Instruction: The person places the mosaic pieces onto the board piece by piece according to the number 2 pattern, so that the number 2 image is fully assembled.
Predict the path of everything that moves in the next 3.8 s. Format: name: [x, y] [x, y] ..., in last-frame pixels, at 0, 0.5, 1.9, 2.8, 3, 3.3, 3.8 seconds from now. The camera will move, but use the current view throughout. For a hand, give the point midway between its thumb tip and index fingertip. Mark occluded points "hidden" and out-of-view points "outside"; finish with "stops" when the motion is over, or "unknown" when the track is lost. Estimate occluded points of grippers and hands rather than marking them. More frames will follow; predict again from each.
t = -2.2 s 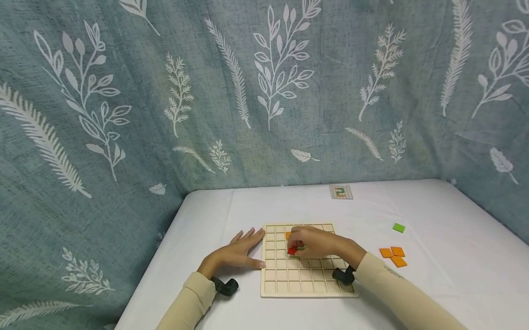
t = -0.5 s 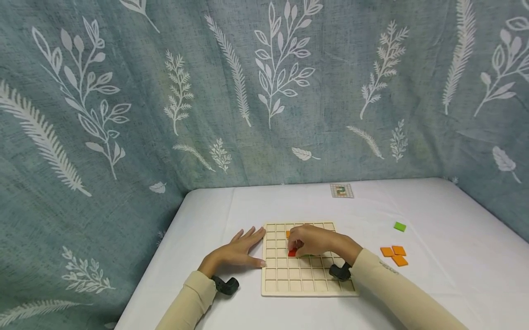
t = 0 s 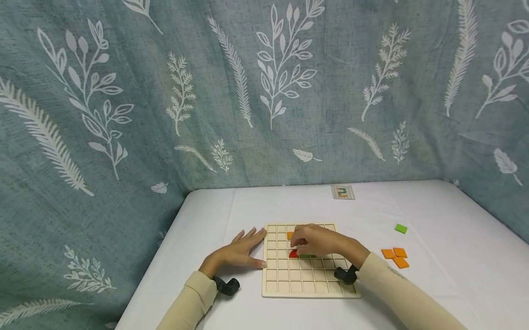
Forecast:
right hand: [299, 249] [331, 235] [406, 225] [402, 229] [402, 229] [402, 229] [396, 223]

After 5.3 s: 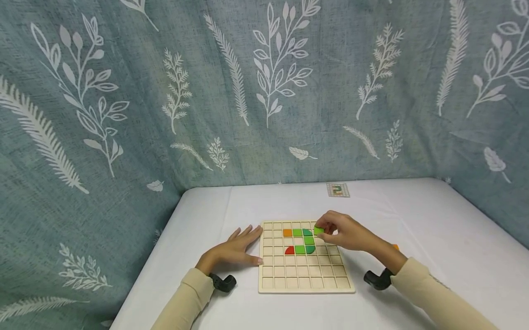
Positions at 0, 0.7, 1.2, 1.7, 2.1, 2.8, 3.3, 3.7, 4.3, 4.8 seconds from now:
light green square mosaic tile: [318, 231] [296, 245] [291, 257] stops
right hand: [321, 231] [300, 244] [294, 254] [293, 258] [294, 259] [293, 258] [295, 254] [311, 247] [337, 243] [366, 234]

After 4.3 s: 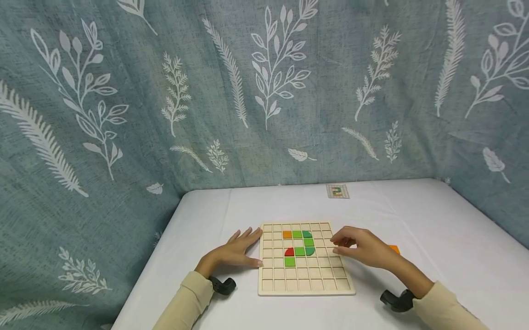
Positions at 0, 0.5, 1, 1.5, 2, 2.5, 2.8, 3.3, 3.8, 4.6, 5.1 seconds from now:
orange square mosaic tile: [394, 249] [394, 249] [394, 249] [393, 250] [392, 249] [392, 248] [392, 247] [384, 241] [364, 244] [335, 250] [314, 256]
right hand: [336, 244] [365, 235] [386, 238] [392, 246] [392, 247] [391, 246] [390, 245] [382, 241] [364, 241] [338, 247] [317, 253]

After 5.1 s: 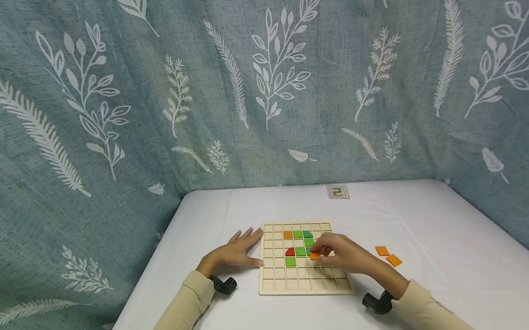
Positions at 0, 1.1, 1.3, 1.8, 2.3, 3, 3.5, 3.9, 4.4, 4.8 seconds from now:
orange square mosaic tile: [315, 256] [293, 269] stops
right hand: [318, 253] [296, 267] [295, 269] [295, 270] [296, 273] [296, 273] [303, 263] [320, 254] [354, 241] [374, 239]

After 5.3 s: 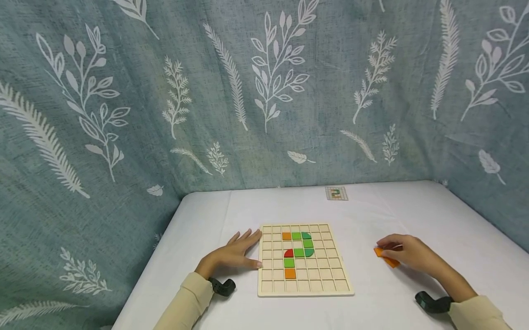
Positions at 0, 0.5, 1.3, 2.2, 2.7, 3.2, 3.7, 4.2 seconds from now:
orange square mosaic tile: [380, 252] [380, 252] [378, 248] [355, 246] [340, 251] [327, 255] [310, 262] [302, 267]
right hand: [380, 246] [379, 250] [376, 248] [356, 244] [341, 248] [328, 252] [311, 261] [303, 267]

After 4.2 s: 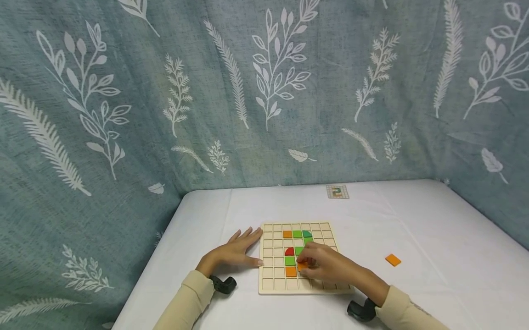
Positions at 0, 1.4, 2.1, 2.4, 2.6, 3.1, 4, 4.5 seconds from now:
right hand: [304, 265] [303, 269] [303, 269] [308, 262] [318, 257] [361, 241] [392, 249] [390, 257]

